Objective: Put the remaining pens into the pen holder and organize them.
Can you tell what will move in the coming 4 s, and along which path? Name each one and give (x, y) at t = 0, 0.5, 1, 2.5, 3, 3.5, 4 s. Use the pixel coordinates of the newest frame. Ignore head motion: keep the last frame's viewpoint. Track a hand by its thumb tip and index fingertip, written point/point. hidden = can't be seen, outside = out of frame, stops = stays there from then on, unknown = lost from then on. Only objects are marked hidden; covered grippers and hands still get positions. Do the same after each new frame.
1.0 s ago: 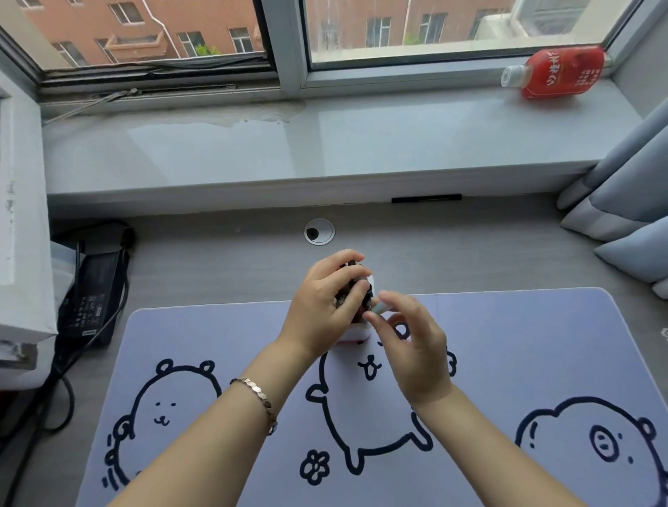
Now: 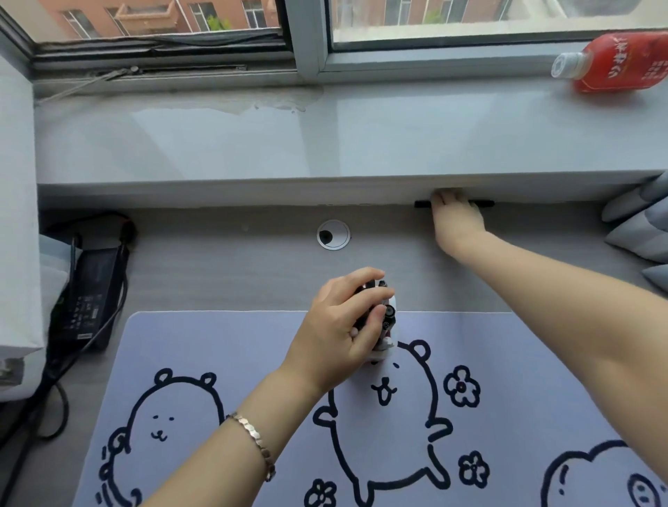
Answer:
black pen: (454, 204) (482, 273) (389, 332) (404, 342) hidden hidden hidden
white pen holder with pens: (377, 326) (374, 334) (372, 342) (366, 343) (364, 348) (361, 335) (267, 277)
left hand: (378, 302)/(390, 293) (380, 299)/(391, 290) (381, 303)/(394, 289) (380, 305)/(385, 294) (388, 332)/(374, 268) (383, 357)/(345, 266) (272, 298)/(241, 223)
right hand: (449, 218)/(442, 194) (488, 251)/(512, 207) (395, 330)/(396, 310) (396, 324)/(398, 296) (383, 349)/(383, 329) (433, 315)/(409, 308) (422, 313)/(403, 314)

